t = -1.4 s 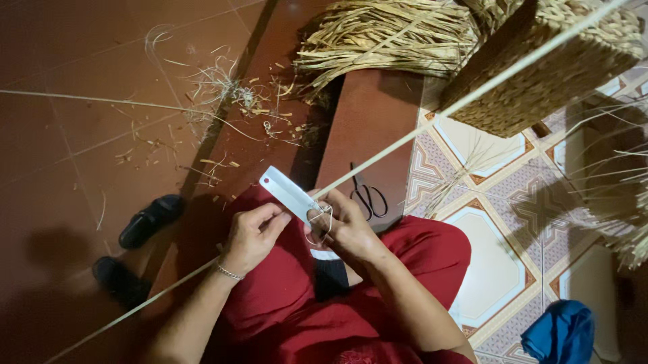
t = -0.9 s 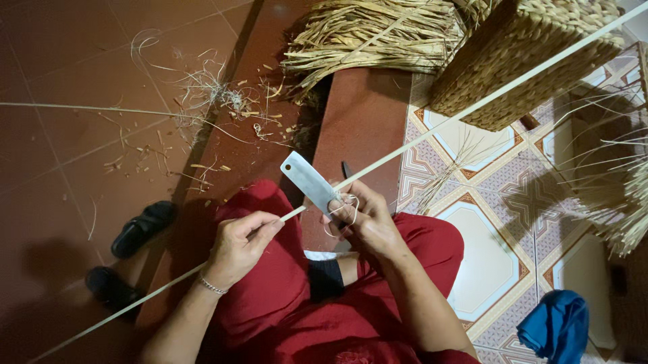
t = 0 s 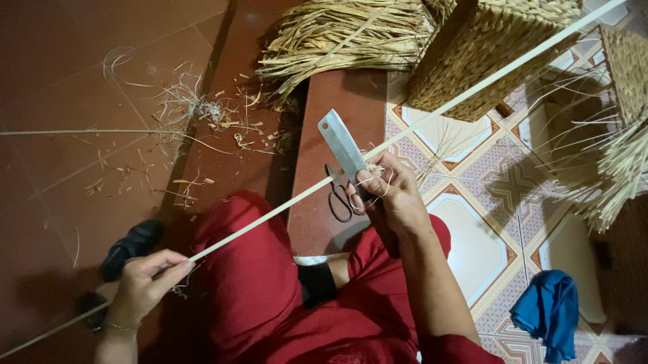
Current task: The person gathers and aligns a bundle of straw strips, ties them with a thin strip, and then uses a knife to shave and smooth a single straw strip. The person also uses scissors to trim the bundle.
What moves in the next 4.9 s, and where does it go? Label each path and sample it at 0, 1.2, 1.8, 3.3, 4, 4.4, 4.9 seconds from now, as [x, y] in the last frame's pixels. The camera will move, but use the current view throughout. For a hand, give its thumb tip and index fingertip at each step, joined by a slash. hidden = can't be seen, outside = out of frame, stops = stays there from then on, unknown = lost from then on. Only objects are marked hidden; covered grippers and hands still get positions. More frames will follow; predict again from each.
steel cleaver knife: [349, 158] [289, 192] [341, 169] [333, 174] [279, 204] [282, 203] [313, 181]
long pale straw strip: [309, 191] [316, 191] [307, 196] [261, 186] [316, 194] [317, 196] [299, 207]
clump of curly straw shavings: [372, 180] [319, 213] [364, 184] [360, 192] [311, 218] [314, 215] [340, 198]
left hand: [188, 265]/[189, 263] [273, 216]/[273, 218] [230, 243]/[231, 242] [211, 218]/[215, 210] [279, 218]/[279, 213] [282, 220]/[283, 216] [273, 225]/[273, 219]
right hand: [364, 172]/[360, 168] [311, 206]/[310, 200] [358, 182]/[357, 175] [352, 192]/[346, 171] [301, 218]/[296, 205] [307, 216]/[303, 206] [331, 200]/[330, 193]

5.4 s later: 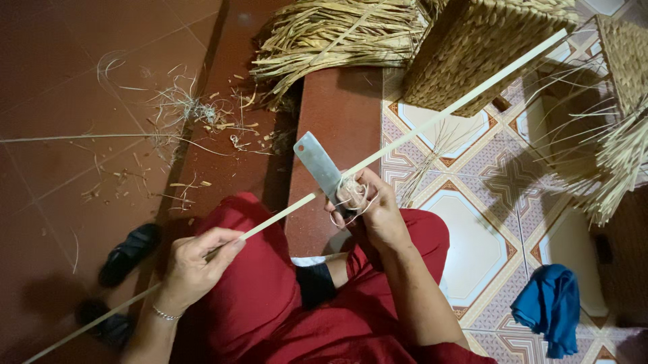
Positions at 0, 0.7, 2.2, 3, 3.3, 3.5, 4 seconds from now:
steel cleaver knife: [326, 174] [373, 153] [354, 151] [282, 186] [284, 187] [286, 186] [307, 177]
long pale straw strip: [296, 206] [277, 213] [236, 221] [204, 233] [218, 235] stops
clump of curly straw shavings: [351, 194] [388, 175] [369, 175] [306, 205] [307, 208] [311, 207] [329, 196]
left hand: [240, 242]/[241, 235] [179, 264]/[180, 261] [221, 227]/[224, 227] [264, 198]/[260, 205] [280, 204]/[280, 203] [279, 204]/[284, 199] [283, 202]/[285, 196]
right hand: [346, 189]/[341, 183] [387, 168]/[386, 162] [374, 170]/[374, 160] [301, 203]/[298, 182] [302, 204]/[300, 196] [307, 204]/[305, 193] [324, 195]/[323, 172]

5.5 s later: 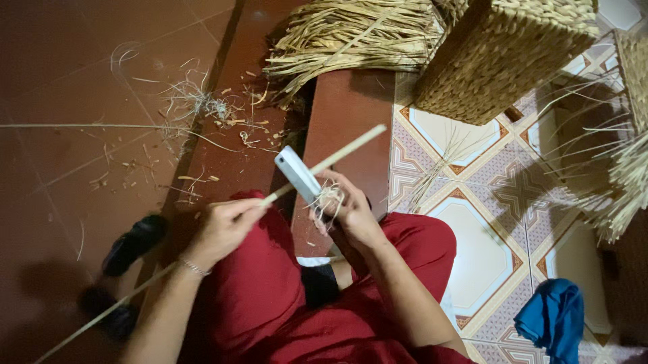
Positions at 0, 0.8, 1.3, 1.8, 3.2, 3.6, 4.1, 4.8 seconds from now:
steel cleaver knife: [302, 179] [354, 144] [298, 197] [340, 174] [342, 174] [384, 160] [415, 151] [484, 134]
long pale straw strip: [248, 212] [302, 187] [328, 194] [321, 201] [310, 207] [300, 214] [284, 222] [258, 202]
clump of curly straw shavings: [327, 201] [376, 173] [325, 217] [362, 199] [364, 201] [401, 188] [429, 177] [489, 152]
left hand: [261, 209]/[265, 201] [234, 236]/[237, 232] [297, 214]/[301, 209] [288, 222]/[290, 215] [274, 226]/[275, 224] [248, 244]/[247, 243] [219, 256]/[214, 258] [194, 246]/[195, 242]
right hand: [323, 198]/[319, 176] [376, 170]/[373, 151] [319, 212]/[314, 205] [359, 193]/[355, 186] [360, 198]/[358, 191] [402, 185]/[396, 175] [428, 174]/[429, 165] [481, 146]/[480, 139]

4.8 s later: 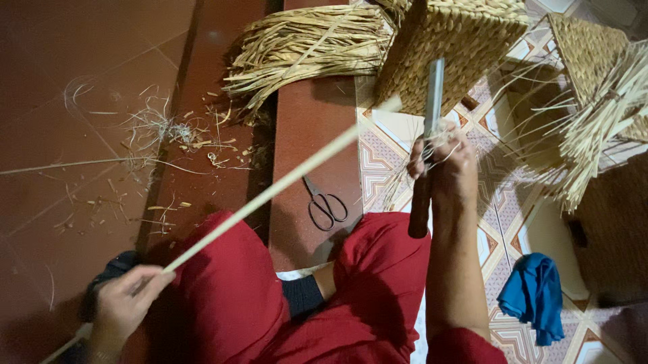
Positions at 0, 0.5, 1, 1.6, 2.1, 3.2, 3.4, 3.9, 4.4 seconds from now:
steel cleaver knife: [430, 126] [279, 197] [382, 141] [267, 215] [277, 204] [351, 162] [367, 155] [301, 184] [288, 200]
long pale straw strip: [231, 220] [258, 205] [305, 198] [306, 200] [307, 201] [305, 207] [308, 206] [283, 214] [275, 227]
clump of curly straw shavings: [437, 143] [306, 213] [396, 157] [296, 228] [307, 221] [368, 188] [380, 181] [324, 210] [316, 220]
left hand: [169, 274]/[170, 271] [256, 211]/[256, 211] [232, 252]/[239, 249] [269, 232]/[272, 230] [270, 233]/[272, 230] [226, 264]/[228, 259] [207, 271]/[207, 270] [256, 238]/[256, 231] [258, 240]/[259, 234]
right hand: [429, 138]/[427, 131] [300, 214]/[293, 193] [381, 158]/[380, 150] [290, 228]/[283, 216] [303, 219]/[298, 212] [366, 180]/[366, 174] [381, 175]/[381, 167] [318, 208]/[315, 196] [316, 211]/[308, 203]

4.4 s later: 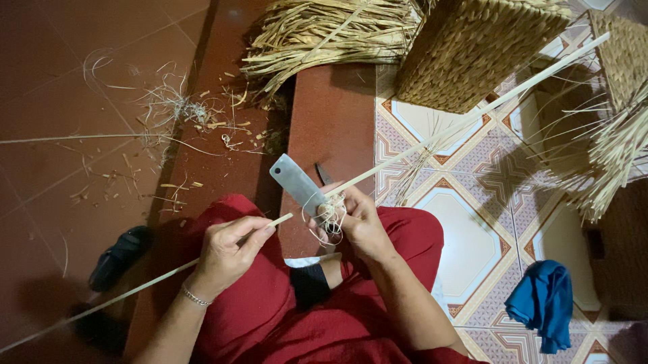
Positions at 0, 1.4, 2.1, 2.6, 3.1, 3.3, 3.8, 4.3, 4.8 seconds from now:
steel cleaver knife: [302, 189] [324, 171] [359, 170] [324, 172] [374, 161] [359, 160] [340, 173] [388, 156] [334, 179]
long pale straw strip: [287, 216] [310, 198] [316, 194] [303, 197] [309, 202] [306, 199] [305, 203] [302, 207] [297, 205]
clump of curly straw shavings: [330, 212] [319, 207] [126, 84] [176, 144] stops
left hand: [269, 228]/[270, 222] [310, 199]/[317, 194] [63, 79]/[57, 76] [290, 204]/[293, 200] [277, 217]/[278, 214] [279, 211]/[280, 209] [281, 214]/[282, 212] [255, 227]/[258, 224] [258, 221]/[259, 220]
right hand: [330, 203]/[322, 194] [339, 192]/[335, 182] [364, 182]/[361, 175] [337, 190]/[337, 179] [381, 178]/[382, 175] [364, 183]/[366, 177] [354, 190]/[354, 186] [393, 175]/[396, 176] [348, 195]/[347, 190]

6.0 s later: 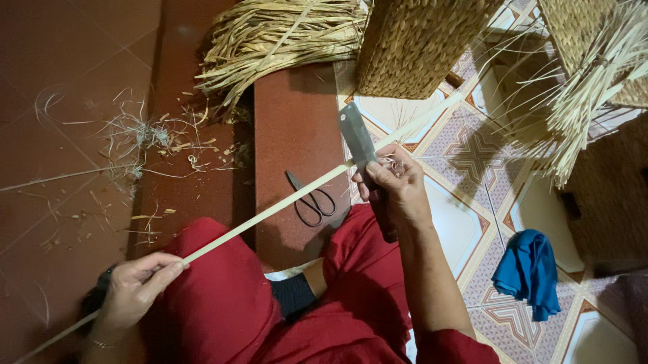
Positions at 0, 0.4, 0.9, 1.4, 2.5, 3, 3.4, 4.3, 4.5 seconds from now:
steel cleaver knife: [361, 148] [396, 131] [354, 157] [289, 178] [289, 210] [324, 176] [272, 227] [302, 199] [306, 195]
long pale straw strip: [253, 220] [244, 226] [220, 191] [263, 211] [316, 199] [309, 207] [306, 200] [326, 191] [329, 187]
left hand: [177, 267]/[184, 265] [146, 280]/[155, 277] [168, 239]/[172, 232] [239, 232]/[244, 222] [291, 222]/[291, 224] [260, 257]/[270, 253] [271, 246]/[271, 246] [268, 258]/[272, 248] [263, 264]/[268, 254]
right hand: [372, 165]/[374, 161] [400, 148]/[401, 145] [360, 174]/[358, 161] [307, 194]/[299, 181] [308, 221]/[300, 212] [342, 195]/[336, 187] [292, 234]/[283, 223] [325, 207]/[319, 203] [328, 204]/[323, 202]

